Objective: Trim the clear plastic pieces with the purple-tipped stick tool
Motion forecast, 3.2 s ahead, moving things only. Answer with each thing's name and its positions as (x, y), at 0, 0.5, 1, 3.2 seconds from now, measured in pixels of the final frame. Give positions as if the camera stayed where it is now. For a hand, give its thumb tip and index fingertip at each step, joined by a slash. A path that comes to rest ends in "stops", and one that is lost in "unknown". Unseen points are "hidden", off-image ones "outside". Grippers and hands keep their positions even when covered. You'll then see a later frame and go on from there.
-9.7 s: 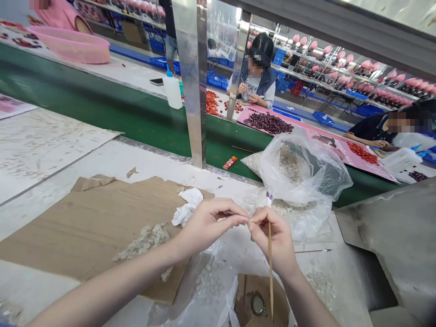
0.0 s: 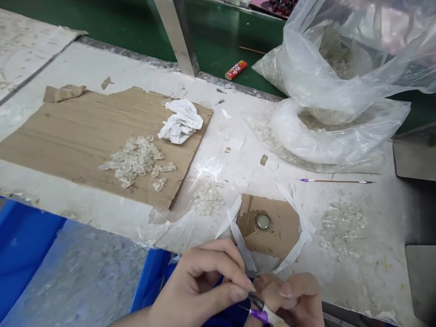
small clear plastic piece: (255, 301) (254, 290) hidden hidden
left hand: (258, 290)/(265, 291) (274, 296)/(264, 290) (194, 217)/(202, 211) (248, 254)/(256, 251)

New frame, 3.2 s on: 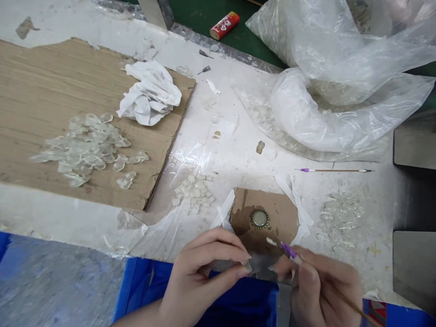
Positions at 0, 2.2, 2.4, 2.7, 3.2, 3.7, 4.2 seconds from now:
purple-tipped wooden stick tool: hidden hidden (317, 275) (320, 278) (309, 298) (314, 297) (321, 280)
left hand: (246, 261)/(257, 265) (240, 261)/(240, 267) (247, 263)/(244, 263) (240, 258)/(242, 258) (242, 259)/(242, 261) (241, 258)/(238, 262) (240, 259)/(236, 261)

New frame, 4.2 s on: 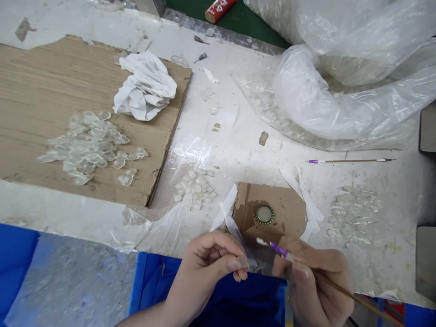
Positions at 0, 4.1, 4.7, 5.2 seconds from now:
purple-tipped wooden stick tool: (334, 283) (334, 299) (302, 286) (316, 271)
small clear plastic piece: (243, 262) (256, 288) (259, 300) hidden
left hand: (243, 258)/(238, 259) (274, 300)/(254, 289) (270, 313)/(263, 275) (113, 161)/(117, 148)
right hand: (290, 253)/(274, 263) (271, 300)/(266, 293) (269, 306)/(256, 293) unknown

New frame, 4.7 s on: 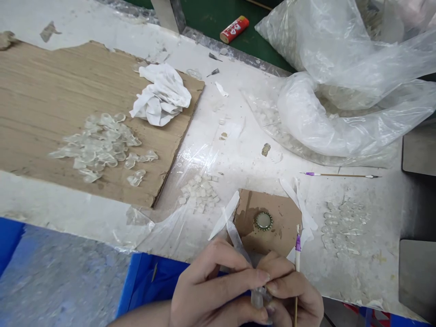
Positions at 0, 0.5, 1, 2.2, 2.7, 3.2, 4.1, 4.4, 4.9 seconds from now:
purple-tipped wooden stick tool: (297, 286) (309, 274) (318, 265) (332, 303) (324, 308) (322, 299) (319, 285) (319, 287) (326, 277)
left hand: (269, 309)/(262, 276) (129, 163)/(133, 151) (172, 202)/(182, 202) (251, 273)/(235, 267) (247, 280)/(239, 274) (241, 273)/(242, 274) (240, 265)/(245, 273) (238, 266)/(244, 273) (235, 258)/(237, 277)

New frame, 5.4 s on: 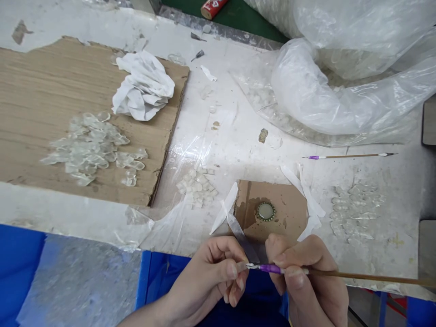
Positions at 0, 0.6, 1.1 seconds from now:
purple-tipped wooden stick tool: (337, 274) (339, 279) (344, 262)
left hand: (240, 262)/(243, 276) (243, 263)/(245, 276) (236, 246)/(241, 271)
right hand: (292, 265)/(273, 277) (298, 264)/(279, 278) (295, 237)/(282, 248)

